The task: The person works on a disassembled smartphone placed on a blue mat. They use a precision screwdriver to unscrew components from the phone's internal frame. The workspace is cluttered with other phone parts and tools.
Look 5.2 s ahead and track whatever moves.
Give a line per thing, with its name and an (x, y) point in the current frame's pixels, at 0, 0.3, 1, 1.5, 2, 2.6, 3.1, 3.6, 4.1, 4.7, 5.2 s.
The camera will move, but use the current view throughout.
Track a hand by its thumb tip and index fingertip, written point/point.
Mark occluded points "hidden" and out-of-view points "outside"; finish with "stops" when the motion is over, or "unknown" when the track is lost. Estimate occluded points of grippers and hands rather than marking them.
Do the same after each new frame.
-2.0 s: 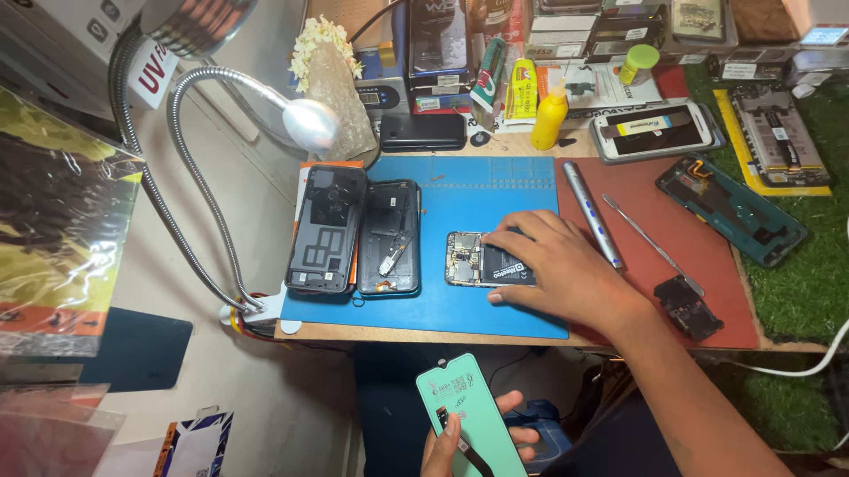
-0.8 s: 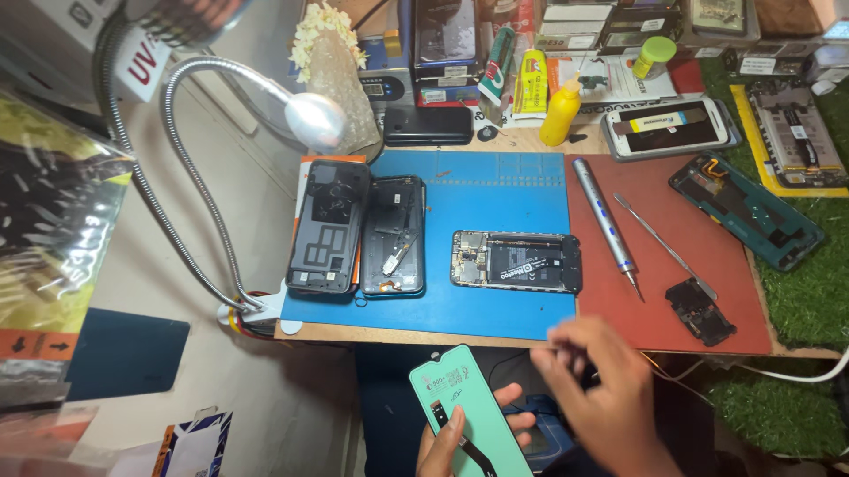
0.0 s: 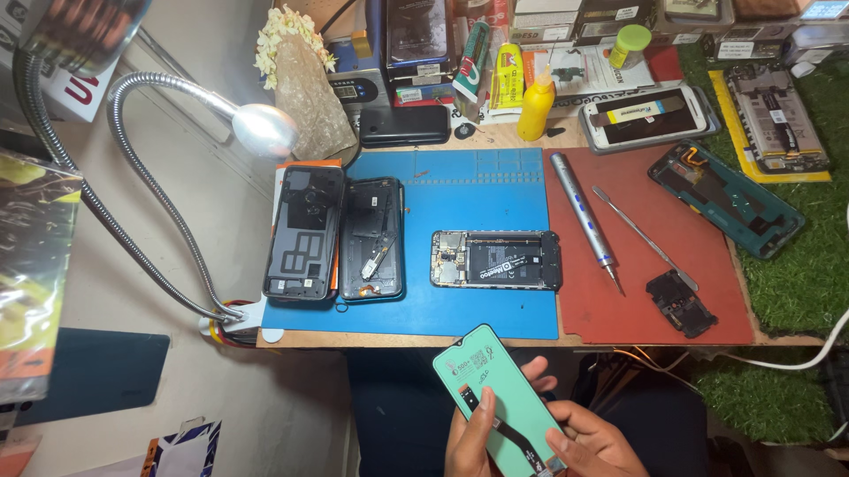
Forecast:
mint green replacement screen: (501, 404) (515, 402) (707, 376) (743, 388) (723, 383) (723, 385) (718, 397) (728, 393) (740, 377) (726, 323) (707, 308)
silver precision screwdriver with blue cap: (584, 216) (584, 216) (584, 216) (564, 209) (474, 176) (463, 164) stops
thin metal pry tool: (643, 237) (643, 237) (643, 237) (643, 237) (643, 237) (656, 236) (651, 210) (593, 164) stops
small black motherboard cover: (681, 303) (681, 303) (681, 303) (681, 303) (681, 303) (681, 303) (681, 303) (681, 303) (675, 279) (626, 203) (615, 196)
left hand: (480, 387)/(497, 348) (505, 387)/(512, 351) (570, 330)/(608, 281) (560, 247)/(584, 242) (479, 180)/(500, 169) (594, 234)/(615, 219) (596, 210)/(604, 203) (627, 271)/(648, 227) (658, 298)/(664, 263) (615, 228)/(623, 178) (607, 219)/(612, 173)
right hand: (556, 425)/(538, 415) (557, 416)/(534, 391) (748, 415)/(722, 377) (784, 426)/(758, 393) (766, 422)/(738, 387) (760, 426)/(732, 392) (753, 433)/(728, 401) (766, 434)/(739, 397) (784, 417)/(752, 381) (773, 354)/(732, 328) (750, 333)/(723, 313)

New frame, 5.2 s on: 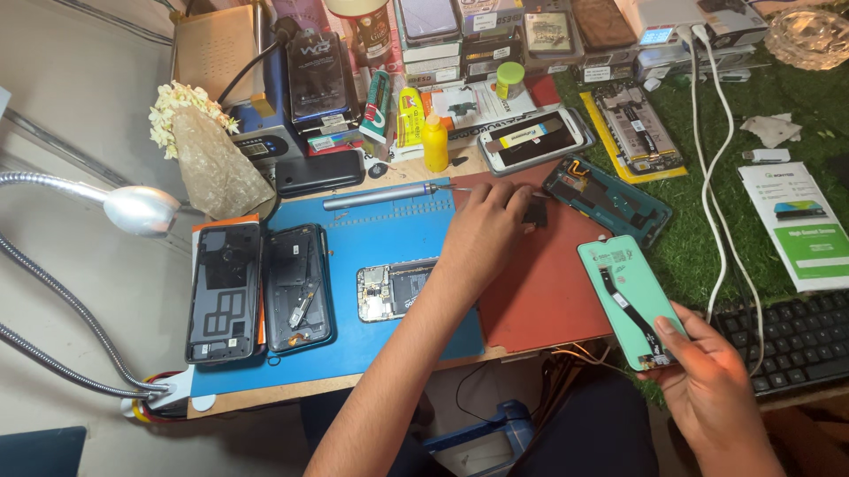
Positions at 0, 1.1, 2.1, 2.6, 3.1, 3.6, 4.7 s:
mint green replacement screen: (630, 302) (525, 342) (648, 282) (767, 225) stops
left hand: (530, 232)/(527, 190) (474, 339)/(487, 315) (447, 305)/(430, 278) (392, 320)/(389, 300) (371, 337)/(374, 313) (369, 337)/(365, 310) (399, 326)/(387, 288)
right hand: (666, 321)/(645, 305) (561, 364)/(545, 337) unknown

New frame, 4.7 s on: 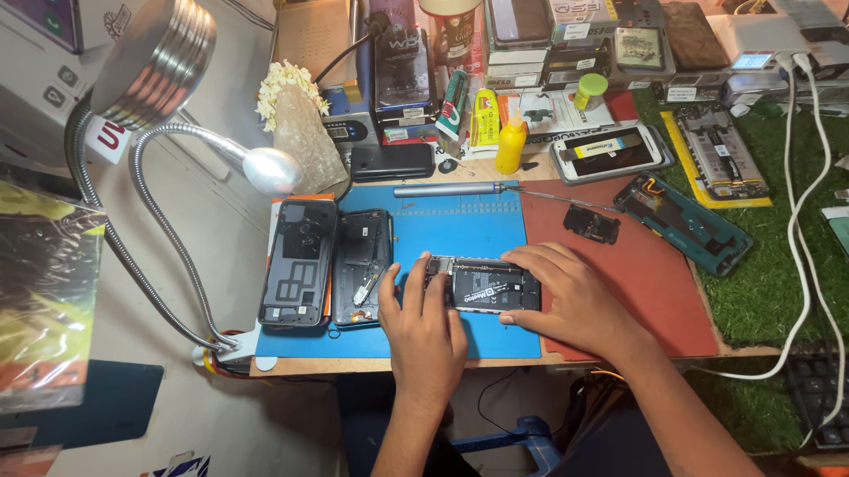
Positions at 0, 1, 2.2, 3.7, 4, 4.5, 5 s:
silver precision screwdriver with blue cap: (452, 188) (452, 188) (441, 186) (608, 251) (608, 250) (589, 259) (547, 264)
left hand: (449, 314)/(441, 275) (503, 318)/(488, 244) (499, 312)/(470, 250) stops
right hand: (505, 323)/(507, 258) (541, 339)/(553, 296) (452, 197)/(458, 182) (571, 274)/(578, 259) (568, 273)/(575, 260) (545, 283)/(553, 266) (515, 290)/(517, 283)

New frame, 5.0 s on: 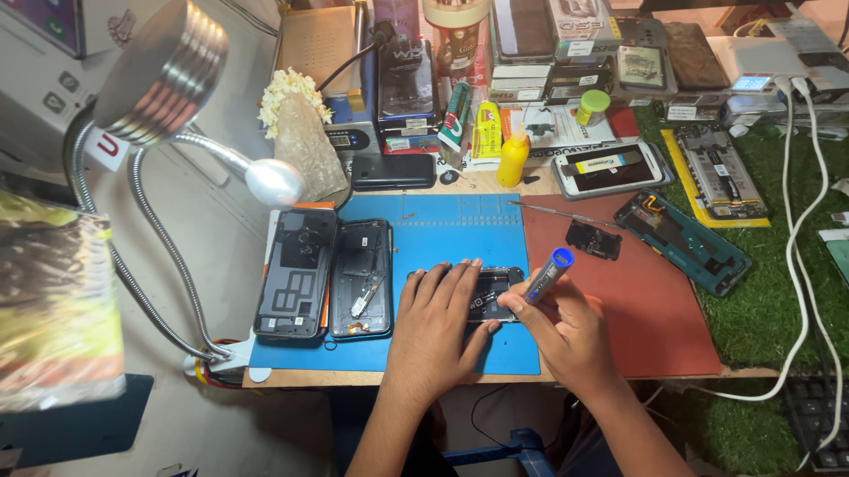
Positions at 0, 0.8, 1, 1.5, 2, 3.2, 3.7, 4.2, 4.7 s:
silver precision screwdriver with blue cap: (547, 278) (552, 280) (552, 280) (556, 276) (581, 273) (805, 208) (649, 281) (606, 290) (563, 285)
right hand: (514, 303)/(516, 296) (515, 300)/(515, 296) (514, 299)/(513, 295) (518, 298)/(520, 291) (538, 291)/(544, 284) (776, 203)/(784, 193) (605, 296)/(609, 280) (561, 305)/(566, 290) (524, 302)/(521, 299)

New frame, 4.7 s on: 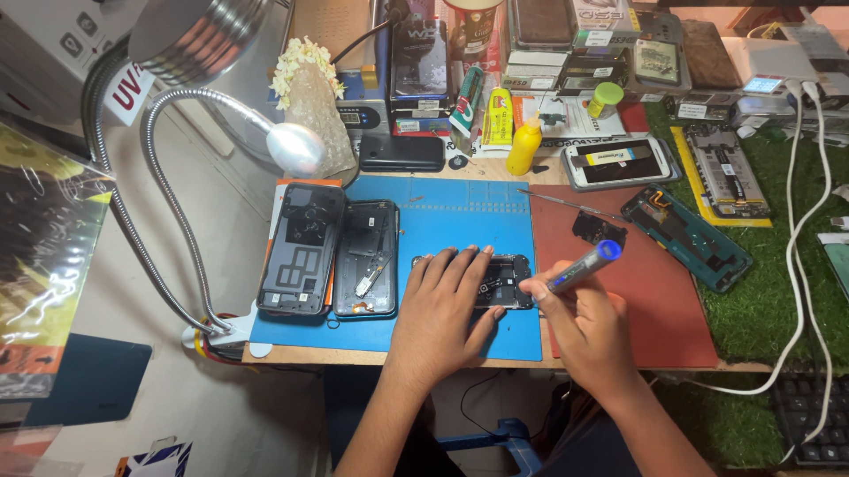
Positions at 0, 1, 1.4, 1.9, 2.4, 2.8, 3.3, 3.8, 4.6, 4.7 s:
silver precision screwdriver with blue cap: (577, 272) (577, 267) (579, 264) (624, 261) (826, 213) (821, 202) (811, 215) (667, 248) (596, 238) (593, 238)
right hand: (536, 287)/(532, 285) (539, 287)/(535, 272) (542, 286)/(539, 267) (576, 271)/(578, 248) (814, 202)/(823, 189) (784, 196)/(794, 183) (786, 199)/(793, 184) (632, 273)/(628, 246) (560, 259)/(575, 223) (556, 259)/(570, 222)

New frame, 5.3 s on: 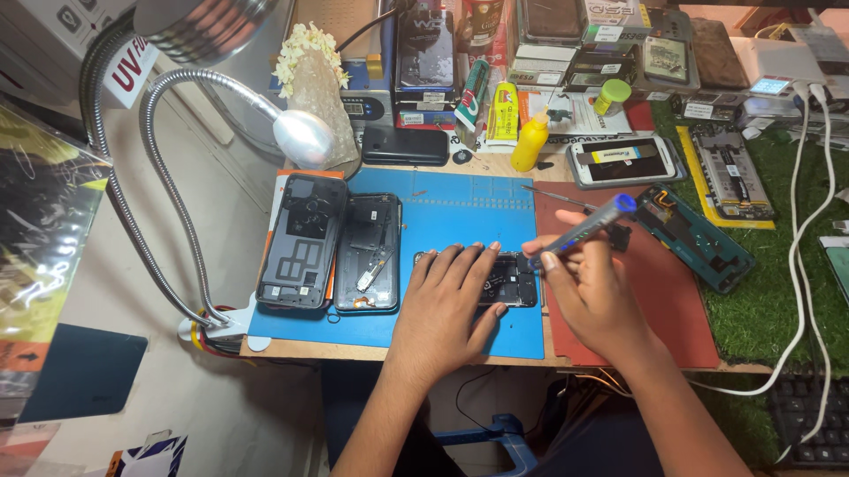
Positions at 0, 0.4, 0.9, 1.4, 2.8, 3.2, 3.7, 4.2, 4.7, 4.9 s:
silver precision screwdriver with blue cap: (582, 231) (563, 216) (538, 239) (564, 232) (576, 223) (594, 225) (583, 221) (606, 222) (598, 226) (592, 225)
right hand: (550, 258)/(561, 219) (533, 252)/(548, 225) (513, 256)/(529, 242) (527, 252)/(529, 250) (538, 249)/(555, 218) (543, 245)/(553, 235) (538, 242)/(552, 228) (556, 238)/(570, 216) (552, 243)/(565, 220) (546, 242)/(557, 224)

